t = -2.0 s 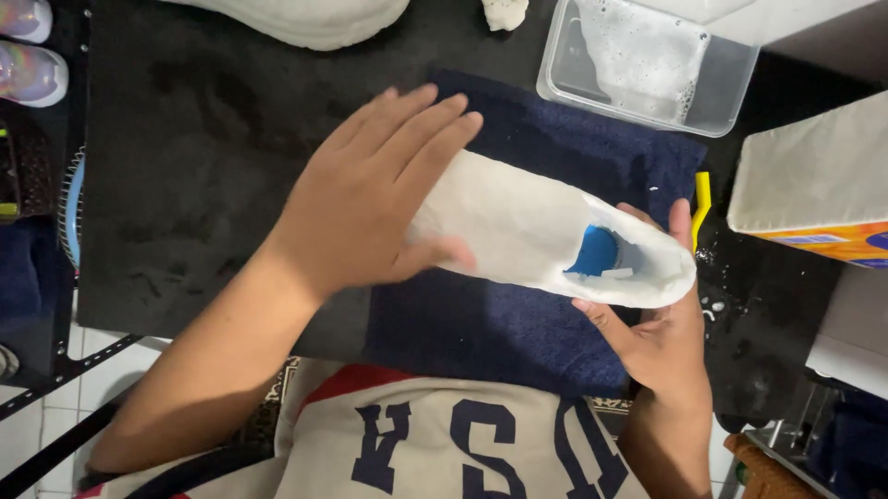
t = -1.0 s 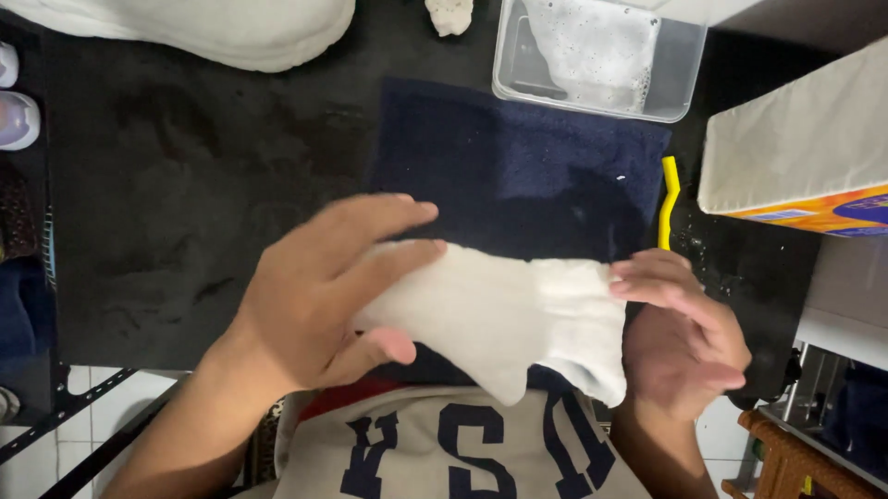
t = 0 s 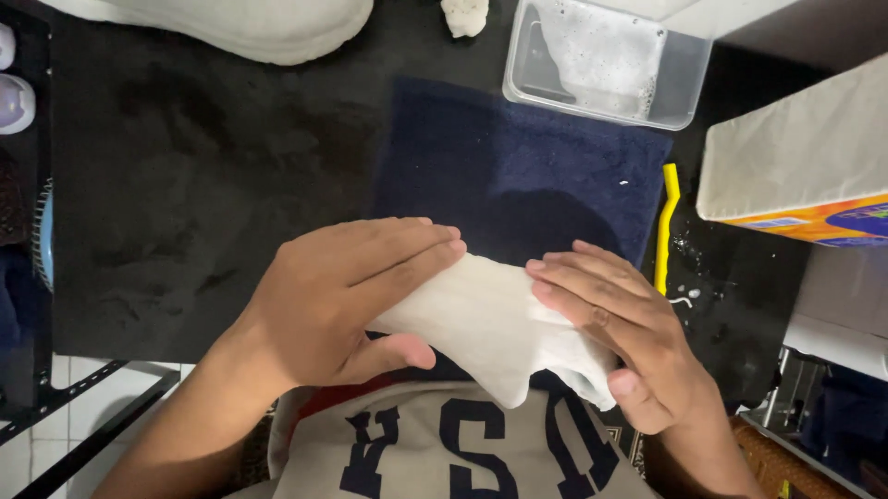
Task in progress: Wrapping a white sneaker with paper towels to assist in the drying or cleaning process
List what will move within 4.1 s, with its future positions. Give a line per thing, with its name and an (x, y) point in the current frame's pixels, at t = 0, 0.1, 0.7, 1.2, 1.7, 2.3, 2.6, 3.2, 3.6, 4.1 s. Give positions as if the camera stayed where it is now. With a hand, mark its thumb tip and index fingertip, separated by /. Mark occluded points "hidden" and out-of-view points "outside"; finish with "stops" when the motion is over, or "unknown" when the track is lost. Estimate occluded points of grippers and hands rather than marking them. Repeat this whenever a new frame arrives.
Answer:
white paper-wrapped sneaker: (486, 316) (487, 316) (486, 314) (484, 322) (492, 359) (67, 267) (12, 274) (109, 173) (96, 145) (101, 149)
left hand: (432, 360)/(458, 250) (431, 368)/(457, 251) (389, 369)/(451, 230) (299, 205)/(420, 209) (318, 346)/(410, 298) (114, 405)/(115, 293) (101, 465)/(60, 335) outside outside outside
right hand: (622, 381)/(540, 294) (652, 381)/(545, 294) (680, 288)/(625, 245) (629, 279)/(581, 256) (769, 201)/(605, 190) outside/(217, 293) (138, 417)/(204, 254) (226, 226)/(254, 121) (307, 99)/(283, 111) (301, 120)/(272, 116)

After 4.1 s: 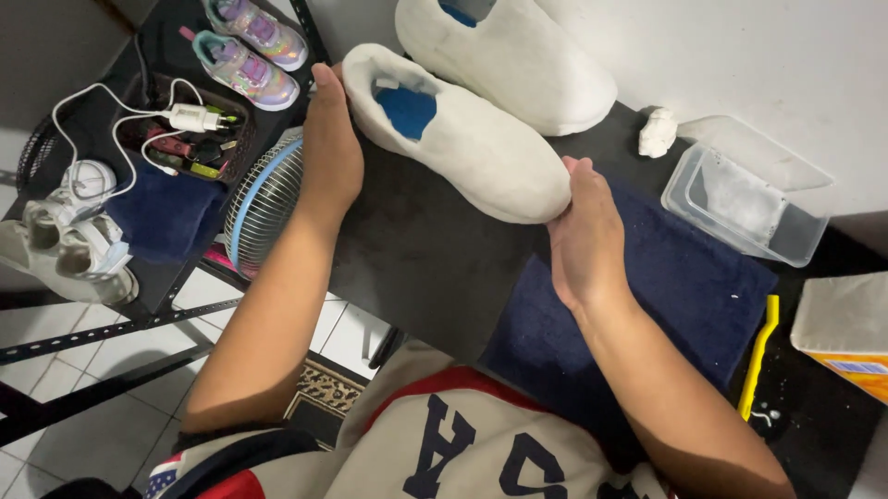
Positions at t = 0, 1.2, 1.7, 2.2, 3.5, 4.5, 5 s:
white paper-wrapped sneaker: (506, 58) (626, 33) (739, 350) (702, 347) (689, 342) (695, 340) (666, 329)
left hand: (318, 74)/(381, 68) outside/(410, 6) (649, 321)/(649, 248) (627, 245)/(669, 278) (598, 331)/(621, 264) (656, 380)/(654, 256) (631, 307)/(640, 224)
right hand: (591, 163)/(548, 156) (803, 106)/(735, 61) outside/(849, 368) (834, 404)/(782, 358) (825, 397)/(780, 353) (830, 397)/(780, 350) (830, 377)/(740, 350)

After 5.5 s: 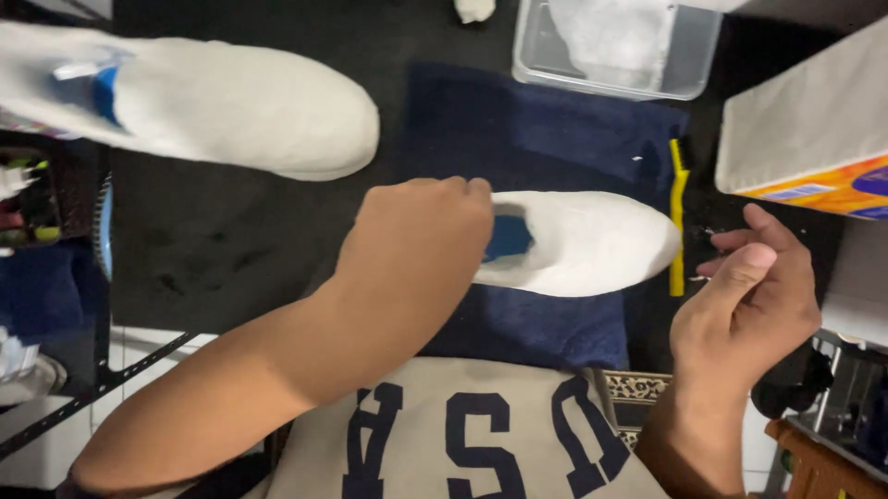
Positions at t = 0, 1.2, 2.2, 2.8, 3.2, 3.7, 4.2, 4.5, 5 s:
left hand: (427, 234)/(451, 240) (633, 211)/(568, 176) (623, 168)/(543, 167) (646, 204)/(557, 148) (591, 147)/(532, 149) (603, 183)/(523, 134) (435, 330)/(394, 150) (450, 319)/(417, 139) (459, 293)/(453, 174)
right hand: (766, 247)/(754, 209) (532, 214)/(531, 197) (495, 255)/(559, 161) (516, 221)/(529, 183) (510, 259)/(554, 186) (509, 258)/(559, 169) (638, 277)/(661, 181) (602, 244)/(607, 177) (540, 278)/(608, 182)

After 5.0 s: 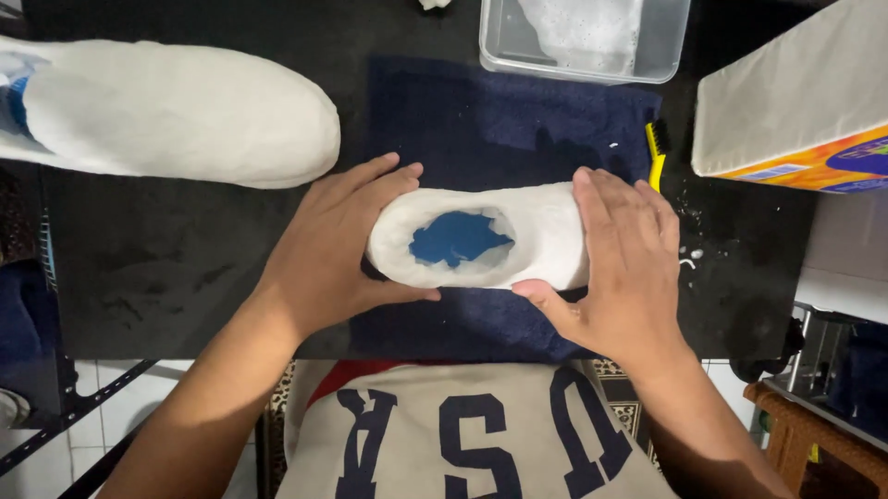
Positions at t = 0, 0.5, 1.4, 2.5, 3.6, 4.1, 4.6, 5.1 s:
white paper-wrapped sneaker: (511, 238) (507, 237) (541, 253) (525, 216) (528, 255) (600, 328) (627, 372) (630, 376)
left hand: (435, 301)/(419, 178) (433, 304)/(415, 172) (412, 321)/(398, 235) (391, 273)/(391, 186) (420, 330)/(397, 220) (452, 344)/(463, 310) (474, 368)/(522, 347) (496, 469)/(558, 347)
right hand: (516, 282)/(580, 179) (505, 313)/(593, 173) (740, 324)/(734, 188) (675, 348)/(716, 153) (883, 334)/(754, 145) (881, 257)/(774, 221) outside/(840, 261) outside/(839, 259)

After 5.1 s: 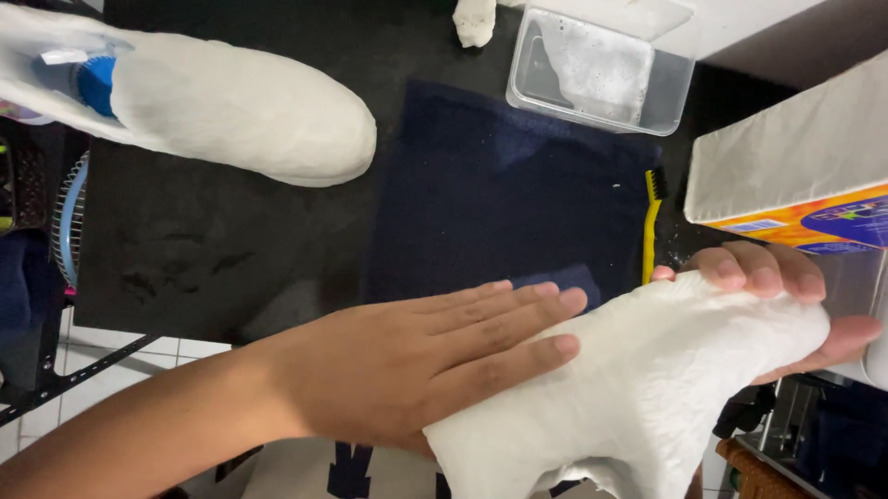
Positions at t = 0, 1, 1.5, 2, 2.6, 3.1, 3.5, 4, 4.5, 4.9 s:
white paper-wrapped sneaker: (624, 388) (610, 352) (565, 317) (565, 260) (527, 259) stops
left hand: (499, 459)/(570, 345) (476, 489)/(611, 288) (450, 216)/(477, 167) (439, 314)/(450, 203) (428, 301)/(431, 208) (445, 305)/(438, 210) (431, 311)/(432, 204) (438, 312)/(441, 206) (400, 307)/(434, 210) (382, 277)/(410, 190)
right hand: (880, 331)/(811, 299) (832, 286)/(764, 262) (779, 258)/(709, 236) (811, 262)/(686, 206) (695, 254)/(640, 242) (682, 257)/(633, 231) (682, 252)/(638, 235) (681, 254)/(638, 233) (670, 260)/(639, 235) (680, 262)/(638, 237)

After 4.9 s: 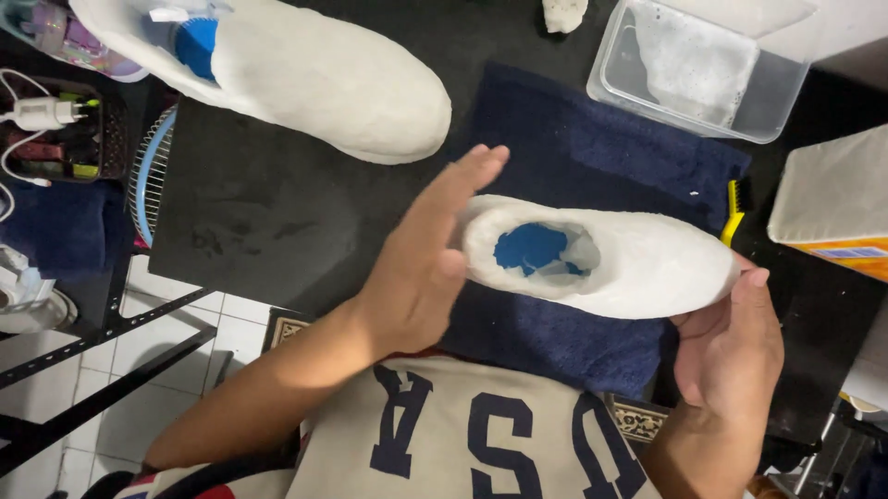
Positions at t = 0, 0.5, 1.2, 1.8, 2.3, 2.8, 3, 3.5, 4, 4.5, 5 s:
left hand: (459, 252)/(493, 166) (497, 228)/(525, 170) (516, 226)/(551, 187) (454, 241)/(489, 249) (500, 224)/(598, 167) (534, 287)/(506, 286) (531, 285)/(508, 288) (511, 315)/(498, 177) (515, 300)/(518, 188) (519, 297)/(516, 191) (498, 292)/(513, 188)

